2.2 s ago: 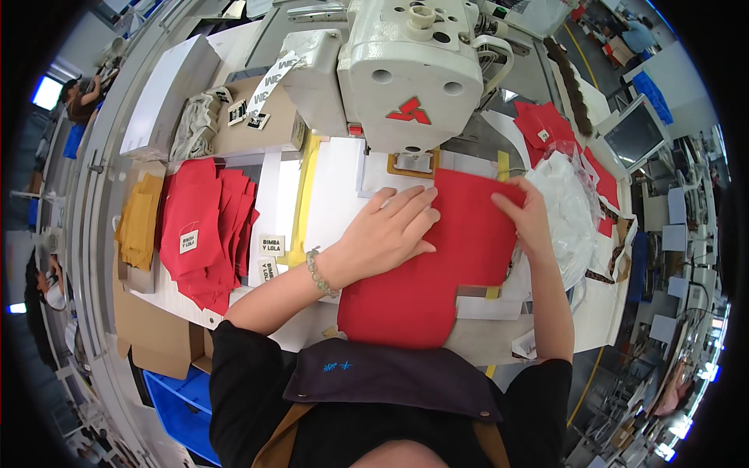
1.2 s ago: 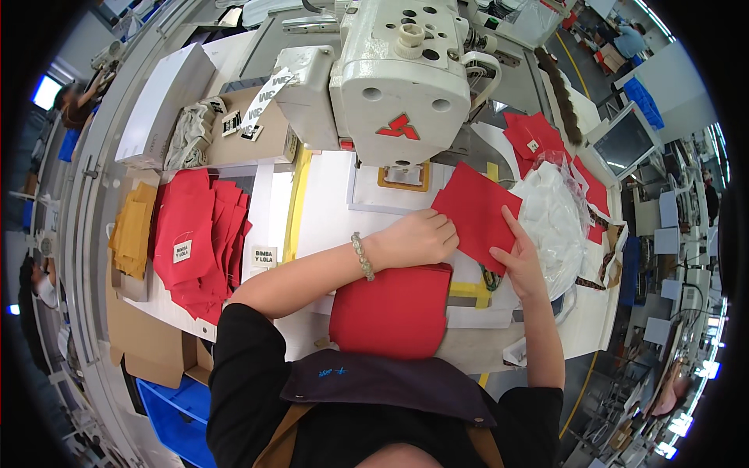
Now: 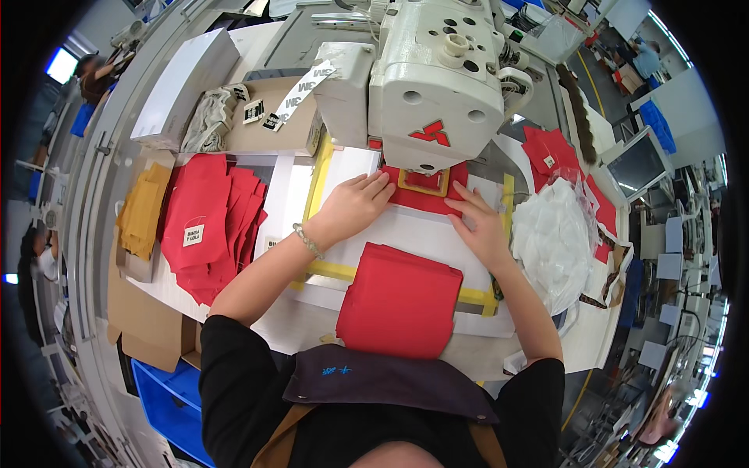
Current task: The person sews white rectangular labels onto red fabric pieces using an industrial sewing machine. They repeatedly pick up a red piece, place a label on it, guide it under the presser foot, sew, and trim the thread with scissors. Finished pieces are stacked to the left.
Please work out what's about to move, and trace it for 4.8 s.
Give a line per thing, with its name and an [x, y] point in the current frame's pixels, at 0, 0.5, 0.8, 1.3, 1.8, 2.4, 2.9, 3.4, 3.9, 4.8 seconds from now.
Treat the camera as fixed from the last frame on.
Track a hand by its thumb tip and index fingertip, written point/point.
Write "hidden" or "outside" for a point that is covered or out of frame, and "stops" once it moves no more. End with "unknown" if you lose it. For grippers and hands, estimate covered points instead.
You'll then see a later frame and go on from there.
white Bimba y Lola label: [274, 243] [274, 243] [274, 243] hidden hidden [301, 240] [415, 203] [423, 180] stops
left hand: [382, 204]/[386, 188] [374, 211]/[373, 199] [374, 212]/[372, 203] [370, 211]/[368, 206] [323, 207]/[331, 196] [300, 233]/[304, 228] [405, 202]/[409, 189] [409, 225]/[414, 191] [418, 230]/[416, 187] [409, 217]/[396, 167]
right hand: [452, 218]/[449, 201] [450, 219]/[448, 204] [450, 223]/[449, 208] [458, 233]/[459, 217] [460, 236]/[459, 216] [416, 250]/[415, 227] [426, 194]/[425, 188] [433, 172]/[433, 172] [437, 189]/[438, 180] [427, 214]/[418, 188]

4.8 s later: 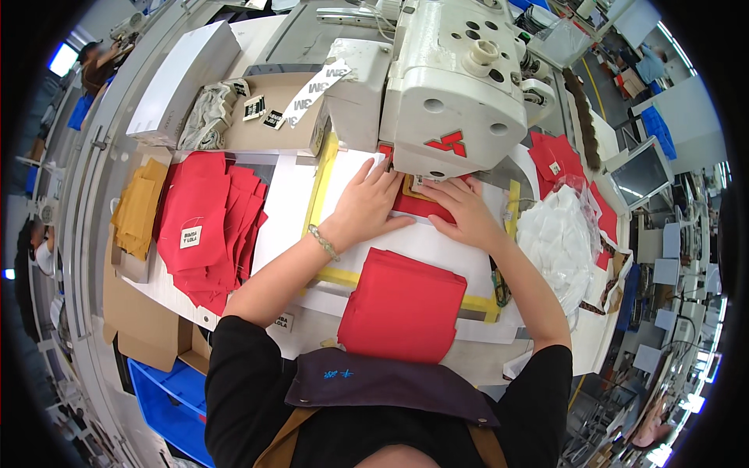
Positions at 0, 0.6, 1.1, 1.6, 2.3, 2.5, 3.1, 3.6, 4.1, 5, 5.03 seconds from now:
white Bimba y Lola label: [425, 184] [425, 186] [429, 186] [424, 183] [417, 179] [417, 179] [409, 180] [418, 183] hidden hidden hidden
left hand: [413, 221]/[401, 169] [415, 221]/[403, 169] [414, 222]/[403, 168] [413, 204]/[396, 164] [407, 208]/[399, 164] [393, 208]/[384, 165] [394, 208]/[401, 187] [394, 199]/[405, 192] [388, 197]/[406, 189] [384, 180]/[390, 176] [384, 181]/[390, 177]
right hand: [432, 218]/[423, 191] [439, 219]/[427, 192] [437, 220]/[427, 193] [438, 203]/[429, 178] [450, 214]/[442, 196] [437, 221]/[429, 202] [430, 223]/[428, 208] [433, 223]/[435, 205] [429, 226]/[428, 206] [430, 204]/[437, 189] [429, 205]/[436, 190]

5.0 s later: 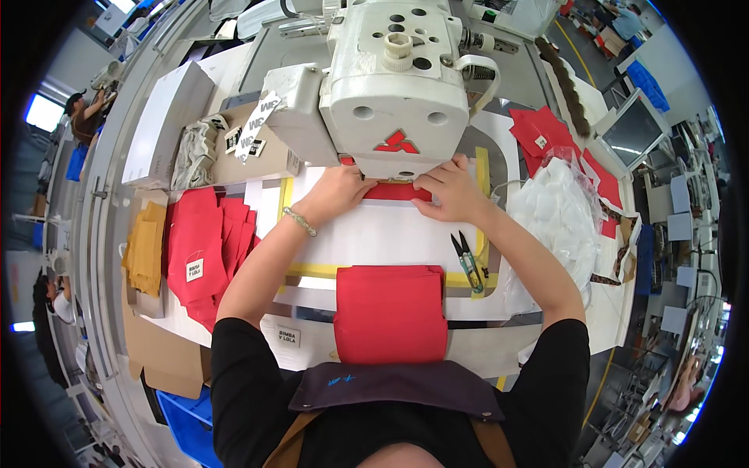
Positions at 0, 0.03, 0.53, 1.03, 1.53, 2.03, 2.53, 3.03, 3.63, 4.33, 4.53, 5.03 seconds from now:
red fabric piece: [393, 187] [393, 188] [388, 187] [406, 188] [406, 193] [400, 216] [401, 217] [397, 218] [316, 234] [307, 242] [309, 239] [312, 237]
white Bimba y Lola label: hidden hidden [392, 184] [392, 184] [398, 203] [391, 232] [392, 230] [391, 230] [321, 251] [307, 259] [305, 258] [312, 254]
green-handled thread snips: [468, 263] [468, 263] [468, 263] [468, 263] [468, 263] [482, 272] [512, 253] [436, 202] [386, 209] [402, 223] [454, 238] [483, 241]
left hand: [369, 187]/[374, 181] [369, 187]/[375, 182] [357, 195]/[356, 174] [373, 213]/[376, 197] [378, 227]/[385, 217] [369, 265]/[380, 253] [371, 265]/[382, 253] [359, 267]/[374, 253] [322, 298]/[328, 286] [315, 302]/[318, 293] [322, 295]/[323, 284] [329, 277]/[339, 263]
right hand: [418, 202]/[421, 186] [417, 203]/[421, 187] [428, 200]/[426, 191] [449, 212]/[450, 210] [451, 222]/[448, 218] [480, 278]/[497, 266] [517, 257]/[519, 233] [449, 214]/[443, 187] [416, 215]/[392, 195] [429, 229]/[420, 206] [469, 237]/[465, 218] [489, 243]/[494, 222]

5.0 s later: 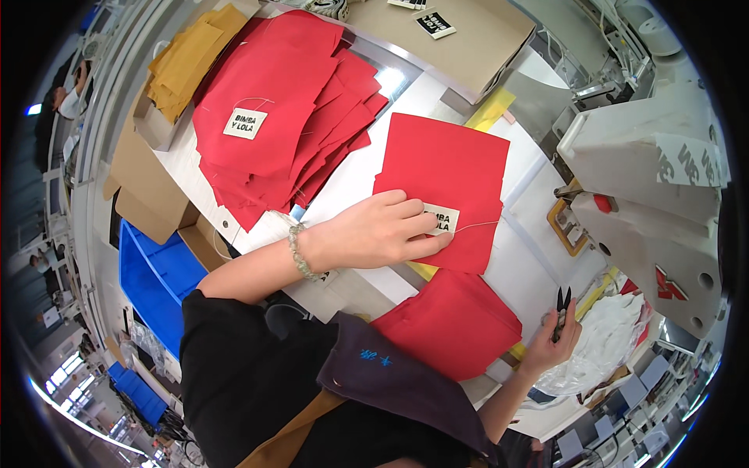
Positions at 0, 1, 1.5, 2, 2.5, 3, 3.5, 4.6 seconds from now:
red fabric piece: [442, 191] [439, 194] [452, 181] [460, 143] [305, 134] stops
white Bimba y Lola label: [438, 220] [435, 219] [425, 196] [353, 161] [265, 126] stops
green-handled thread snips: [561, 315] [561, 317] [556, 327] [556, 340] [564, 364] stops
left hand: [415, 237]/[440, 234] [407, 258]/[433, 249] [397, 205]/[407, 203] [365, 88]/[391, 89] [215, 116]/[220, 114] [378, 164]/[398, 170] [453, 211]/[475, 221] [519, 243]/[533, 230]
right hand: [555, 309]/[573, 300] [558, 309]/[574, 298] [542, 303]/[561, 294] [536, 305]/[554, 295] [595, 319]/[607, 313] [590, 304]/[599, 291] [594, 297]/[596, 297] [526, 268]/[523, 260]

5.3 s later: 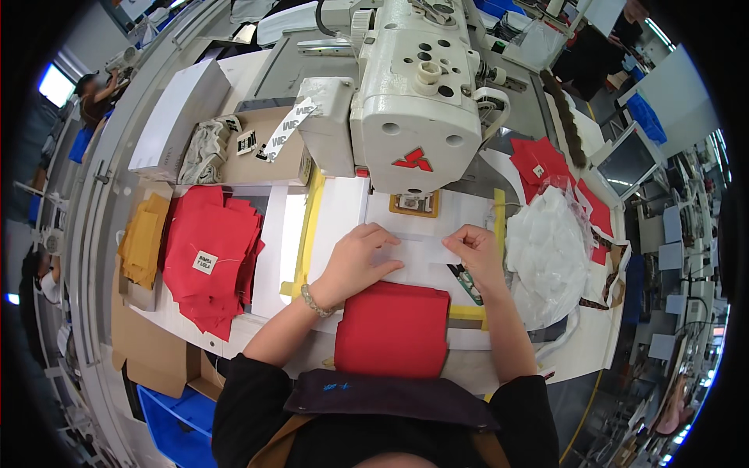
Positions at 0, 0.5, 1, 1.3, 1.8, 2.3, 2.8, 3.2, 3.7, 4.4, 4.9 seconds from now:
red fabric piece: [392, 330] [392, 330] [392, 330] [392, 330] [392, 330] [392, 330] [392, 330] [392, 334] [395, 329] [474, 256] [500, 238]
thin white backing sheet: [431, 248] [418, 232] [412, 212] [414, 205] hidden hidden hidden [414, 203] stops
thin white backing sheet: [382, 254] [392, 267] [392, 267] [392, 267] [392, 267] [392, 267] [392, 267] [392, 267] [392, 267] hidden hidden
left hand: [397, 254]/[394, 248] [400, 246]/[410, 238] [397, 245]/[406, 228] [410, 249]/[420, 224] [425, 249]/[428, 209] [429, 249]/[428, 205] [420, 243]/[429, 209] [422, 321]/[424, 315] [405, 325]/[410, 318] [485, 233]/[494, 213] [466, 252]/[485, 237]
right hand: [442, 241]/[445, 245] [430, 239]/[428, 233] [419, 255]/[422, 226] [426, 248]/[424, 221] [431, 246]/[428, 222] [433, 247]/[428, 220] [431, 250]/[432, 222] [445, 264]/[446, 237] [457, 326]/[465, 305] [483, 258]/[485, 228] [499, 258]/[528, 225]

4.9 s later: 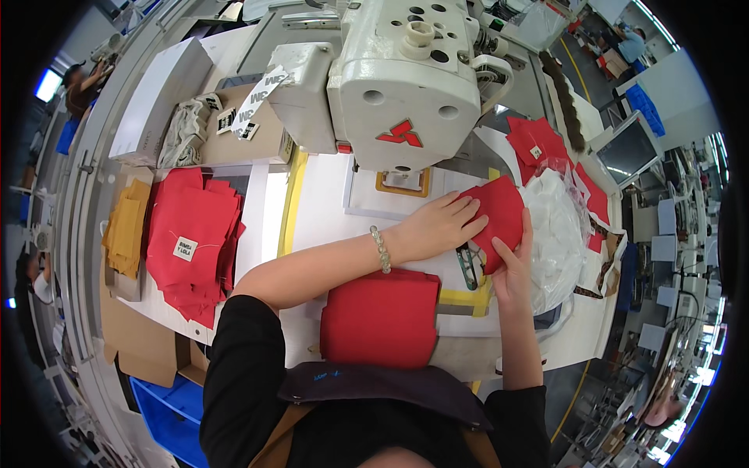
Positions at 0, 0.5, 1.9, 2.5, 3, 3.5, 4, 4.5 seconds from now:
red fabric piece: [494, 220] [476, 232] [405, 186] stops
left hand: [458, 234]/[479, 218] [429, 253]/[443, 242] [364, 212]/[375, 196] [367, 220]/[358, 195] [358, 220]/[349, 212] [358, 218]/[350, 208] [356, 217]/[347, 211] [255, 129]/[248, 126]
right hand: [493, 241]/[524, 207] [500, 253]/[510, 215] [445, 216]/[441, 202] [452, 221]/[439, 208] [453, 224]/[443, 216] stops

